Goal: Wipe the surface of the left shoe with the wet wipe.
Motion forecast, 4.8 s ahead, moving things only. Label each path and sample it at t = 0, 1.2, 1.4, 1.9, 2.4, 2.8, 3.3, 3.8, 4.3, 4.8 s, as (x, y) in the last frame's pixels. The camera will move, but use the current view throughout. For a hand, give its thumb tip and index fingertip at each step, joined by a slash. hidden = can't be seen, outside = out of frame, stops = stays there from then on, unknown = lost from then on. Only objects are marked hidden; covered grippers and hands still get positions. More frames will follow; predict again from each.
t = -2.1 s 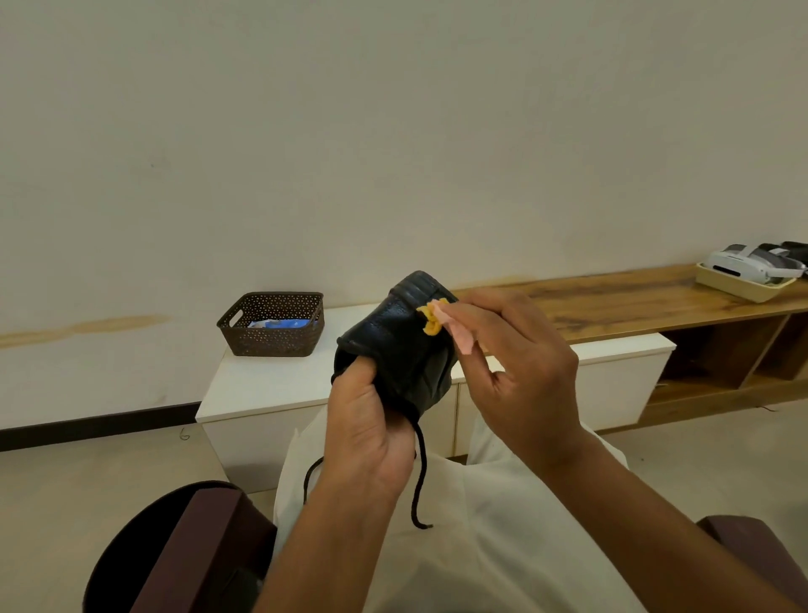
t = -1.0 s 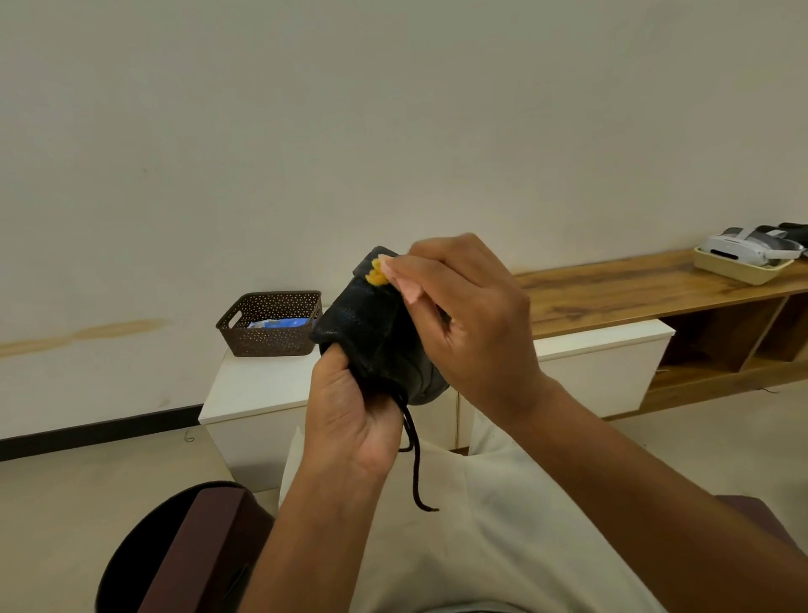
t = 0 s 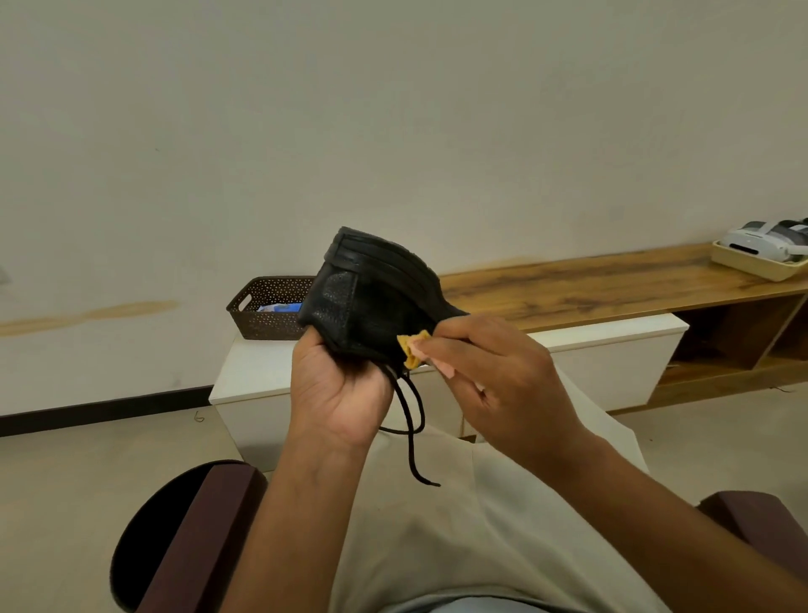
black leather shoe: (374, 301) (374, 315) (372, 315) (373, 312) (361, 300) (372, 304) (374, 305) (365, 303) (380, 280) (400, 259)
crumpled yellow and pink wet wipe: (417, 350) (384, 281) (391, 290) (452, 310) (488, 291) (371, 341) (437, 309) (501, 286) (495, 269) (470, 253)
left hand: (347, 291)/(382, 276) (344, 299)/(376, 271) (343, 301)/(379, 278) (334, 300)/(366, 273) (301, 294)/(329, 266) (309, 308)/(353, 285) (309, 307)/(350, 285) (301, 307)/(339, 284) (343, 276)/(360, 257) (389, 255)/(395, 247)
right hand: (436, 349)/(425, 332) (417, 275)/(402, 267) (424, 282)/(405, 278) (477, 305)/(462, 299) (511, 291)/(498, 277) (392, 344)/(388, 324) (455, 311)/(451, 302) (508, 294)/(506, 284) (499, 273)/(501, 271) (470, 257)/(473, 254)

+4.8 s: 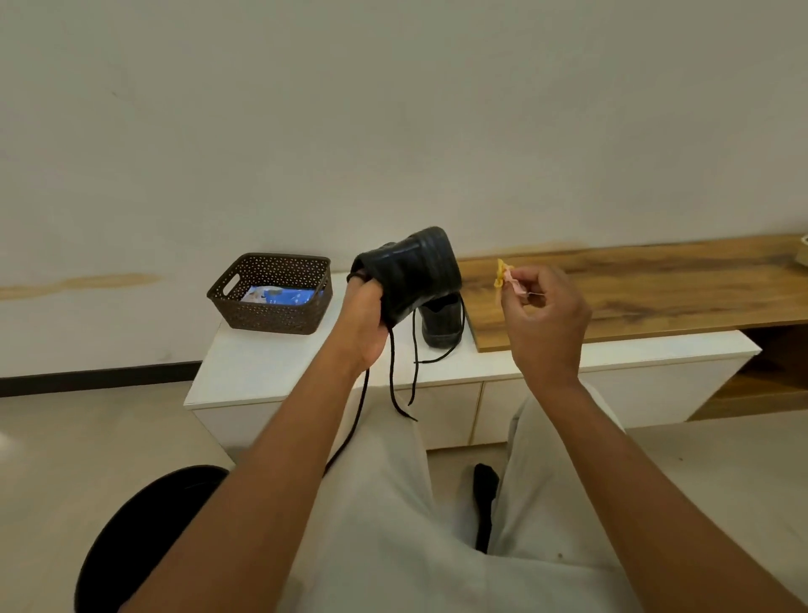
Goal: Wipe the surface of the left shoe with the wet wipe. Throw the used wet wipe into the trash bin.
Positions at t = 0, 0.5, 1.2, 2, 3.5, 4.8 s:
black leather shoe: (409, 273) (387, 288) (390, 309) (395, 302) (393, 293) (393, 293)
crumpled yellow and pink wet wipe: (506, 276) (466, 253) (453, 254) (434, 282) (208, 493) (210, 579)
left hand: (394, 271)/(404, 257) (393, 282)/(390, 276) (400, 304)/(397, 296) (400, 291)/(388, 263) (155, 509)/(122, 487) (226, 419)/(201, 394)
right hand: (506, 280)/(511, 278) (466, 249)/(467, 247) (452, 246)/(452, 244) (434, 268)/(428, 270) (184, 488)/(184, 488) (237, 410)/(244, 380)

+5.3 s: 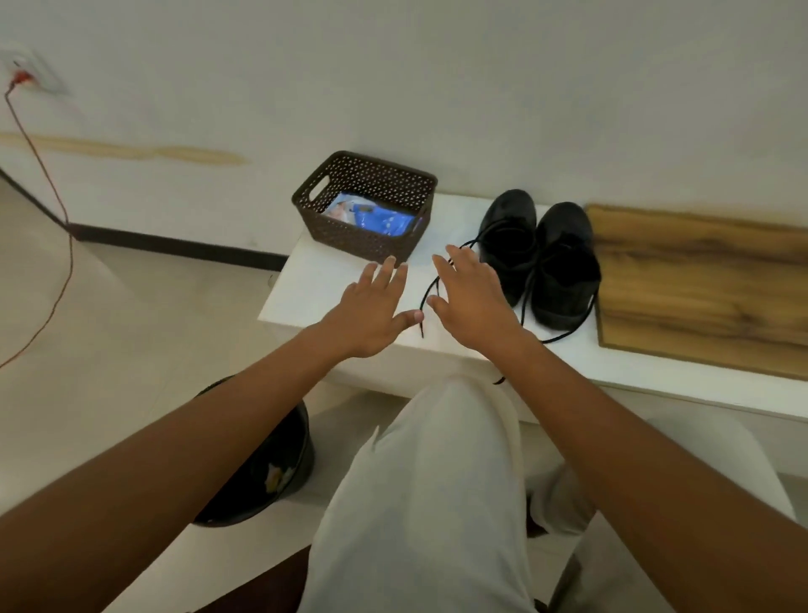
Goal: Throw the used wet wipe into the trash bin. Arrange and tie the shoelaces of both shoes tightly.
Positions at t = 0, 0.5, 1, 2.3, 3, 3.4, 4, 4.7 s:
black leather shoe: (564, 265) (564, 265) (573, 260) (580, 289) (596, 262) (583, 282) stops
black shoelace: (528, 291) (528, 291) (578, 248) (577, 279) (599, 245) (582, 269) (573, 277) (575, 265)
left hand: (419, 310)/(402, 263) (551, 270)/(535, 227) (578, 254)/(563, 234) (562, 270)/(564, 261) (616, 295)/(627, 281) (566, 269)/(559, 259) (542, 269)/(550, 268) (559, 252)/(561, 257)
right hand: (429, 295)/(438, 253) (565, 256)/(588, 223) (580, 263)/(597, 245) (597, 294)/(601, 285) (612, 228)/(607, 200) (603, 275)/(605, 274) (605, 291)/(604, 286) (595, 270)/(593, 278)

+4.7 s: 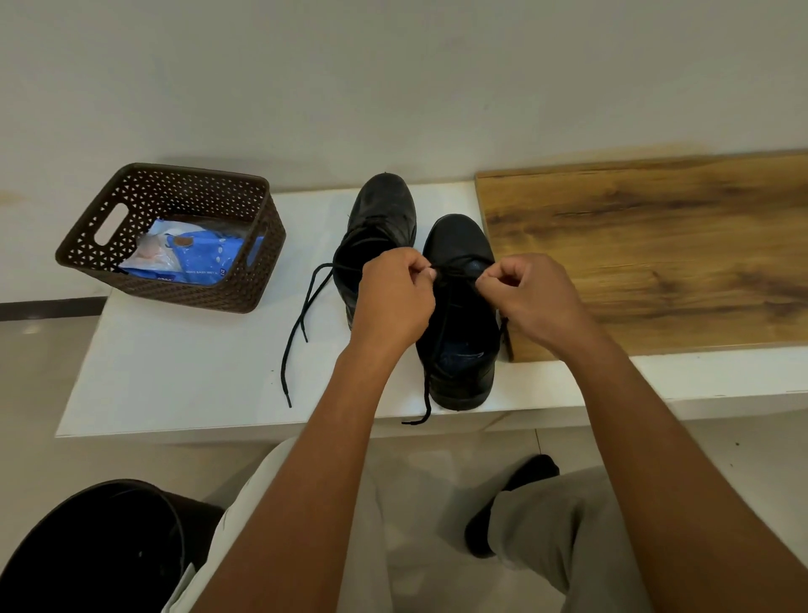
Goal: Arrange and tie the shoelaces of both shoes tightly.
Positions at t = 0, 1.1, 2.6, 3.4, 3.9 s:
black shoelace: (457, 274) (467, 205) (496, 84) (511, 33) (492, 98)
left hand: (428, 267)/(433, 273) (429, 194)/(437, 198) (413, 88)/(440, 92) (495, 65)/(492, 37) (498, 94)/(476, 59)
right hand: (480, 280)/(478, 291) (543, 177)/(527, 204) (568, 77)/(537, 54) (524, 85)/(521, 73) (513, 110)/(499, 95)

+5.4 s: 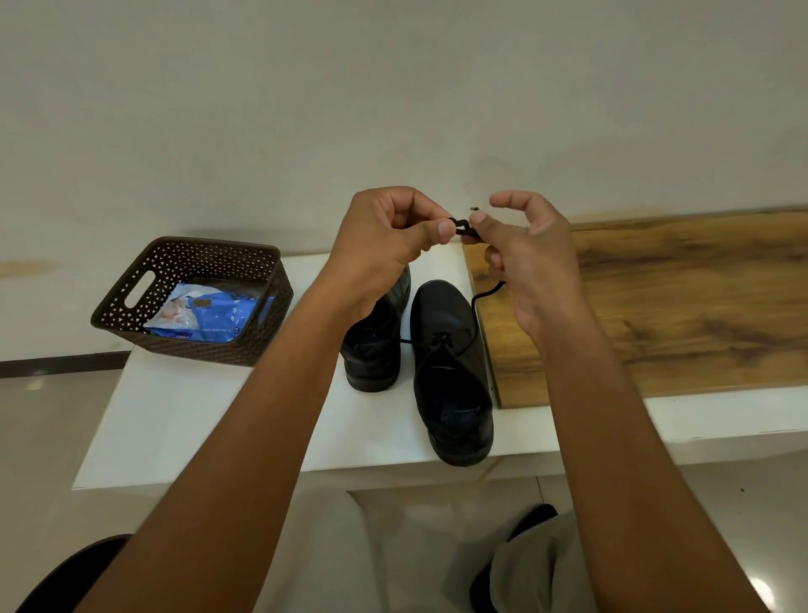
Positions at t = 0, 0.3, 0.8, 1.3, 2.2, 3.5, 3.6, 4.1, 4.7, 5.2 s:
black shoelace: (463, 229) (448, 227) (459, 270) (476, 299) (450, 334) (437, 346) (442, 344) (443, 348) (444, 344) (446, 351)
left hand: (455, 229)/(446, 227) (439, 223)/(433, 223) (445, 259)/(439, 258) (390, 236)/(392, 244) (397, 318)/(432, 312) (404, 321)/(408, 325) (396, 318)/(398, 322) (422, 333)/(427, 330) (432, 335)/(424, 349) (420, 336)/(409, 362)
right hand: (482, 216)/(493, 204) (454, 238)/(449, 251) (469, 277)/(469, 263) (521, 345)/(518, 316) (475, 350)/(469, 336) (469, 357)/(471, 365) (488, 348)/(506, 359) (461, 360)/(460, 359) (452, 344)/(479, 374) (475, 334)/(491, 360)

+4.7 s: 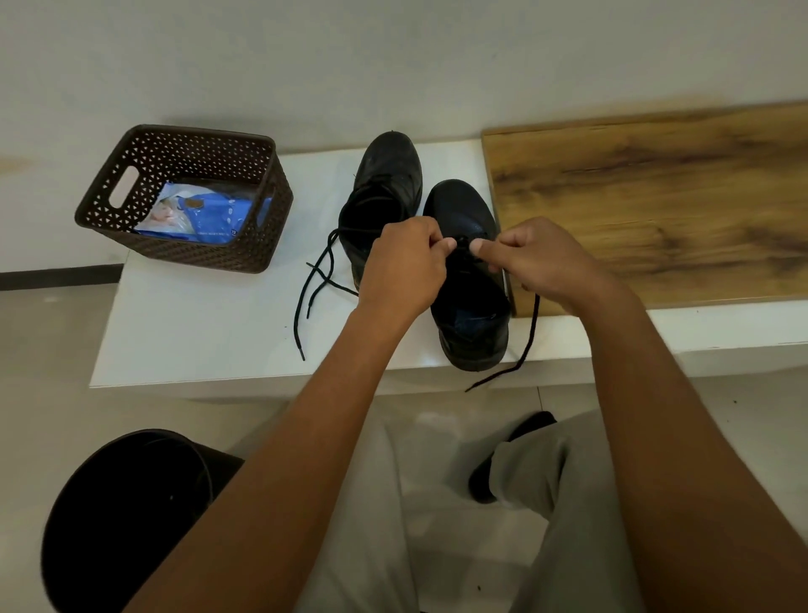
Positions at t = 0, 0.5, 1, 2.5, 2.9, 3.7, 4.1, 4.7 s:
black shoelace: (462, 244) (464, 252) (455, 239) (460, 209) (461, 219) (454, 216) (457, 239) (456, 245)
left hand: (449, 234)/(440, 251) (435, 235)/(423, 264) (425, 198)/(441, 211) (454, 214)/(448, 196) (452, 229)/(451, 222) (446, 214)/(448, 206) (430, 186)/(432, 186) (432, 183)/(427, 185)
right hand: (471, 244)/(498, 276) (496, 235)/(512, 263) (495, 190)/(477, 211) (471, 213)/(458, 210) (466, 199)/(461, 218) (454, 222)/(459, 203) (491, 286)/(490, 284) (492, 295)/(493, 290)

